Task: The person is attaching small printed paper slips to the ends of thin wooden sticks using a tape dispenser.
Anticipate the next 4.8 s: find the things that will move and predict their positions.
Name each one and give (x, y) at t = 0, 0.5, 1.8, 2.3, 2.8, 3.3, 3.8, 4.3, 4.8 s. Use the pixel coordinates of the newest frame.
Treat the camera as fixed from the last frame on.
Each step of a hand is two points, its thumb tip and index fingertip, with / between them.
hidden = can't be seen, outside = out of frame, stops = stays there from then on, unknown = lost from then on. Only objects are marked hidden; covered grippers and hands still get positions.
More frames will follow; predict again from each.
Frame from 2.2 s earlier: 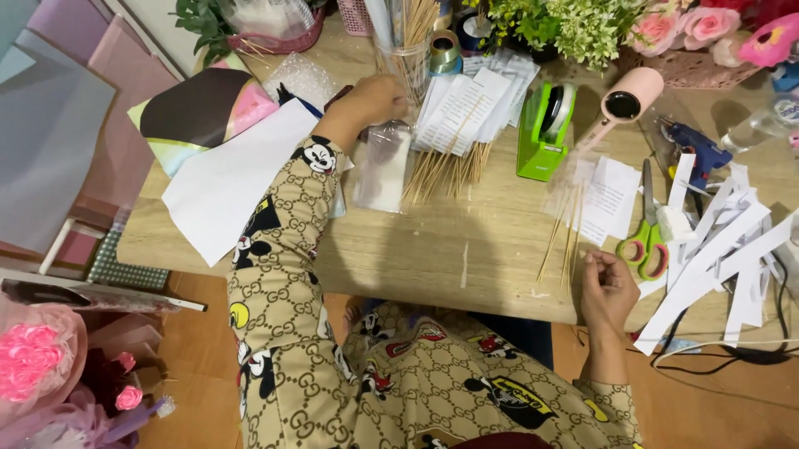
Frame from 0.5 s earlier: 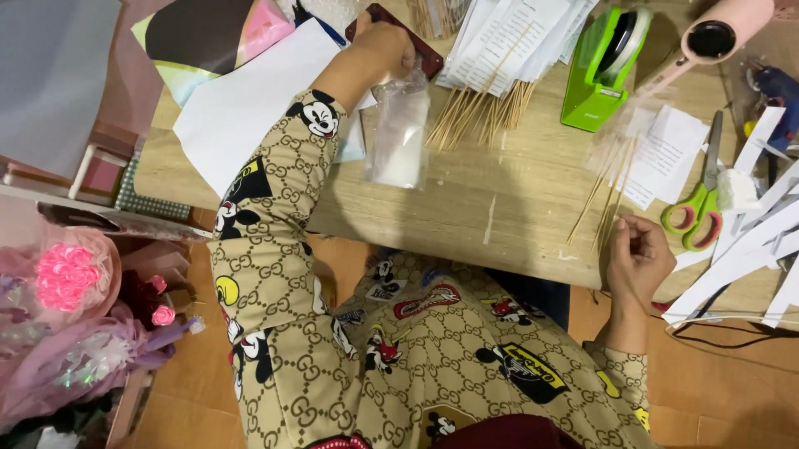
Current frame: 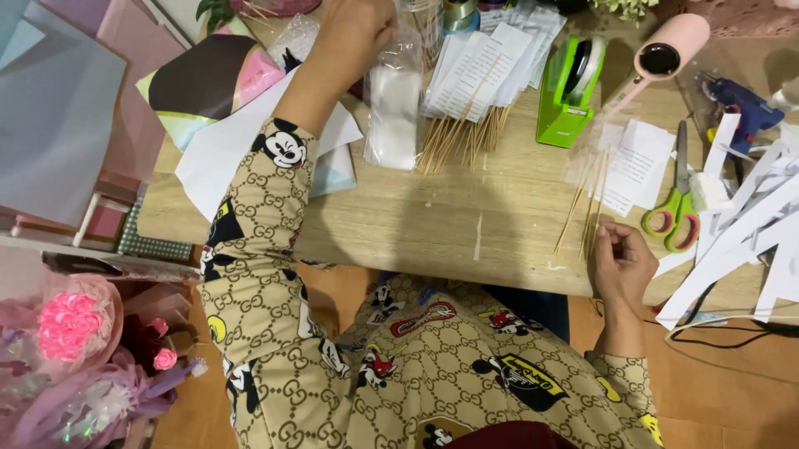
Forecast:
clear plastic sleeve: hidden (416, 28) (498, 183) (498, 183) (498, 183) (498, 183) (512, 185) (522, 181) (519, 181)
thin wooden stick: hidden hidden hidden hidden hidden (486, 25) (557, 262) (530, 254) (512, 226)
left hand: (385, 32)/(383, 34) outside outside outside outside outside (507, 196)/(515, 184) (509, 200)/(518, 189) (508, 250)/(513, 228)
right hand: (604, 228)/(604, 225) (621, 230)/(625, 224) (616, 239)/(617, 233) (610, 236)/(609, 230) (611, 234)/(609, 228) (609, 237)/(613, 233) (557, 249)/(563, 239) (524, 238)/(526, 230) (537, 227)/(539, 221)

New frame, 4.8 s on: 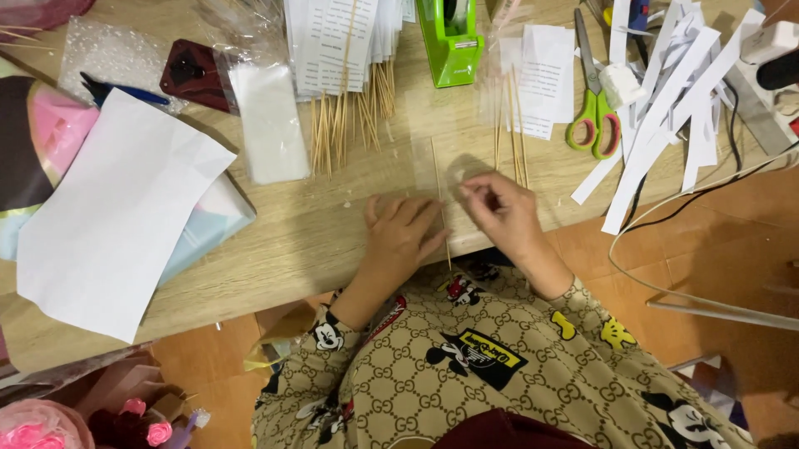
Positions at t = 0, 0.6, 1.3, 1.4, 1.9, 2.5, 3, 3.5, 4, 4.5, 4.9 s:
left hand: (445, 230)/(443, 204) (450, 242)/(445, 212) stops
right hand: (467, 190)/(467, 183) (544, 105)/(543, 104) (464, 19)/(466, 31) (462, 19)/(465, 28) (468, 8)/(489, 20) (464, 55)/(468, 68) (452, 131)/(452, 127) (431, 154)/(432, 148) (434, 154)/(430, 147) (451, 148)/(435, 141) (449, 157)/(428, 150)

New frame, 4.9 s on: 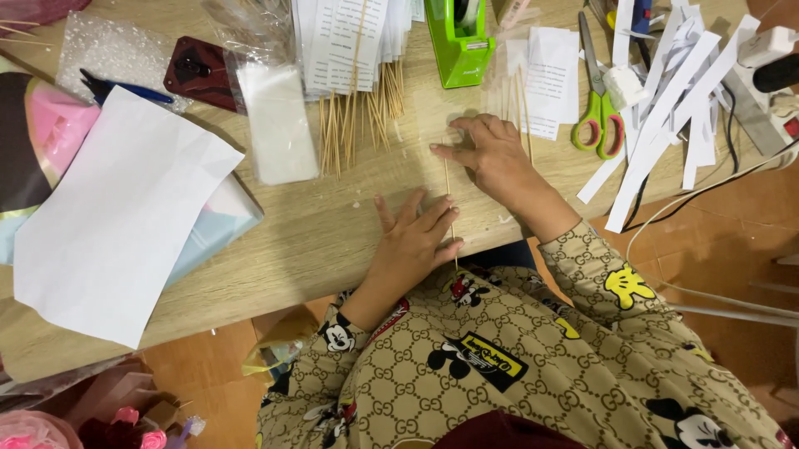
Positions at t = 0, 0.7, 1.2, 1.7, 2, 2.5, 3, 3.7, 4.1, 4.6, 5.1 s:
left hand: (461, 241)/(455, 210) (459, 246)/(457, 213) (460, 248)/(455, 214) (459, 248)/(454, 214) (458, 245)/(453, 213) (461, 242)/(454, 211) (460, 243)/(454, 211) (459, 243)/(453, 211) (459, 243)/(454, 211) (470, 221)/(449, 172) (466, 211)/(448, 163)
right hand: (459, 157)/(439, 150) (484, 22)/(481, 41) (479, 7)/(488, 18) (478, 58)/(484, 73) (482, 82)/(488, 86) (442, 172)/(443, 167) (447, 172)/(440, 164) (459, 158)/(444, 149) (461, 175)/(442, 165) (466, 186)/(448, 180) (453, 235)/(450, 205)

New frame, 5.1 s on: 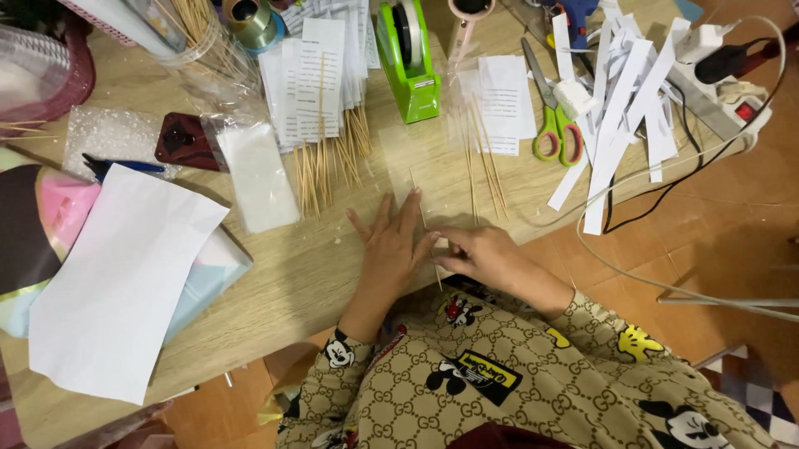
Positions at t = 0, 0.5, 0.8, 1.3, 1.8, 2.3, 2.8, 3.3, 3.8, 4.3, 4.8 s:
pack of clear plastic sleeves: (255, 171) (255, 171) (255, 171) (255, 171) (255, 171) (255, 171) (255, 171) (255, 171) (253, 182) (261, 190) (263, 192)
clear plastic sleeve: (411, 178) (413, 193) (484, 147) (477, 117) (463, 104) stops
thin wooden stick: (426, 229) (437, 246) (507, 211) (503, 178) (487, 163) stops
left hand: (440, 235)/(418, 192) (422, 230)/(399, 191) (408, 227)/(378, 193) (409, 219)/(384, 197) (408, 233)/(400, 212) (421, 260)/(425, 248) (228, 128)/(212, 100) (220, 111)/(217, 122) (199, 144)/(224, 137) (247, 144)/(242, 137) (240, 147)/(236, 143)
right hand: (432, 259)/(426, 231) (453, 287)/(438, 240) (525, 254)/(516, 200) (511, 205)/(509, 166) (513, 189)/(512, 178) (532, 182)/(526, 187) (523, 190)/(521, 196) (523, 195)/(519, 199) (515, 195)/(512, 199) (511, 192)/(507, 199) (508, 193)/(505, 199)

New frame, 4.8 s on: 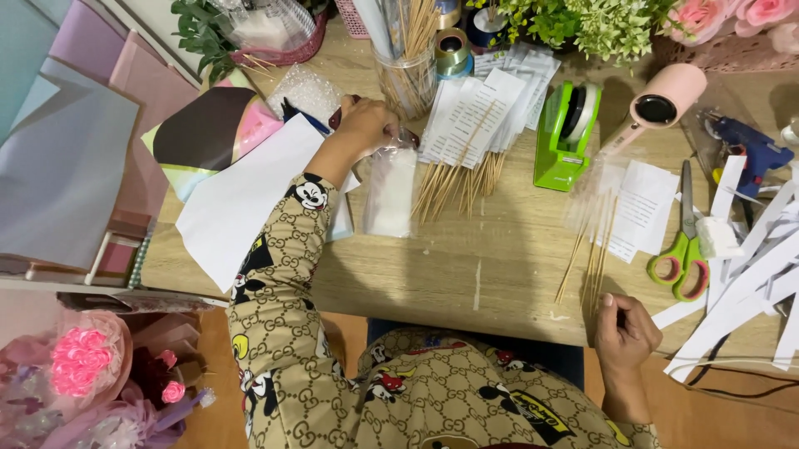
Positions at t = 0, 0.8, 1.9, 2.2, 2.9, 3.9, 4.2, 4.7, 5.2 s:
pack of clear plastic sleeves: (391, 187) (372, 138) (364, 119) (388, 133) stops
clear plastic sleeve: hidden hidden hidden (338, 75) (524, 246) (514, 231) stops
left hand: (396, 146)/(396, 141) (335, 75)/(350, 74) (306, 59)/(317, 74) (266, 59)/(289, 54) (531, 201)/(518, 211) (477, 109)/(477, 99) outside outside/(426, 12) outside/(389, 27)
right hand: (611, 297)/(603, 301) (605, 296)/(598, 301) (599, 293)/(593, 297) (603, 293)/(598, 297) (557, 302)/(559, 293) (610, 307)/(610, 300) (618, 307)/(618, 300) (618, 300)/(614, 295) (629, 303)/(634, 297)

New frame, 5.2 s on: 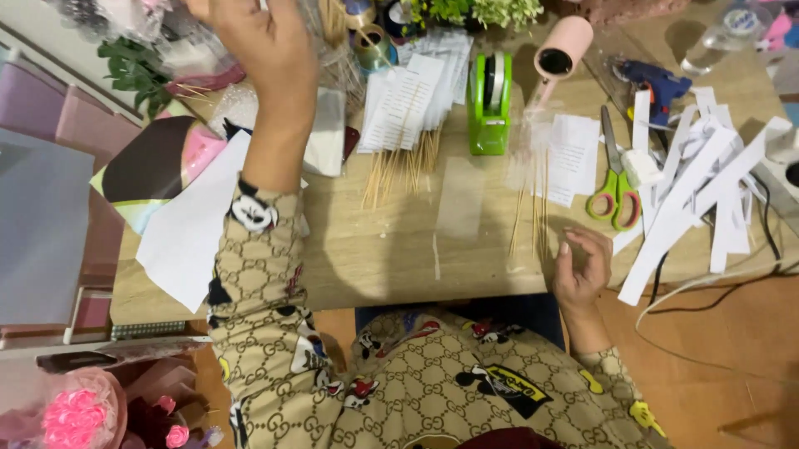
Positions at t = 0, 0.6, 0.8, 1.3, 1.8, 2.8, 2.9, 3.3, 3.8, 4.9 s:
thin wooden stick: hidden (503, 274) (479, 268) (458, 243) (454, 246) stops
left hand: outside/(260, 21) (453, 208)/(454, 193) (455, 231)/(458, 217) (460, 257)/(461, 244) (468, 274)/(459, 252) stops
right hand: (567, 243)/(570, 236) (497, 278)/(496, 276) (475, 279)/(478, 280) (452, 273)/(450, 261) (533, 245)/(529, 238) (633, 153)/(629, 152) (599, 152)/(594, 159) (508, 108)/(506, 111) (502, 97)/(515, 103) (497, 129)/(507, 148)

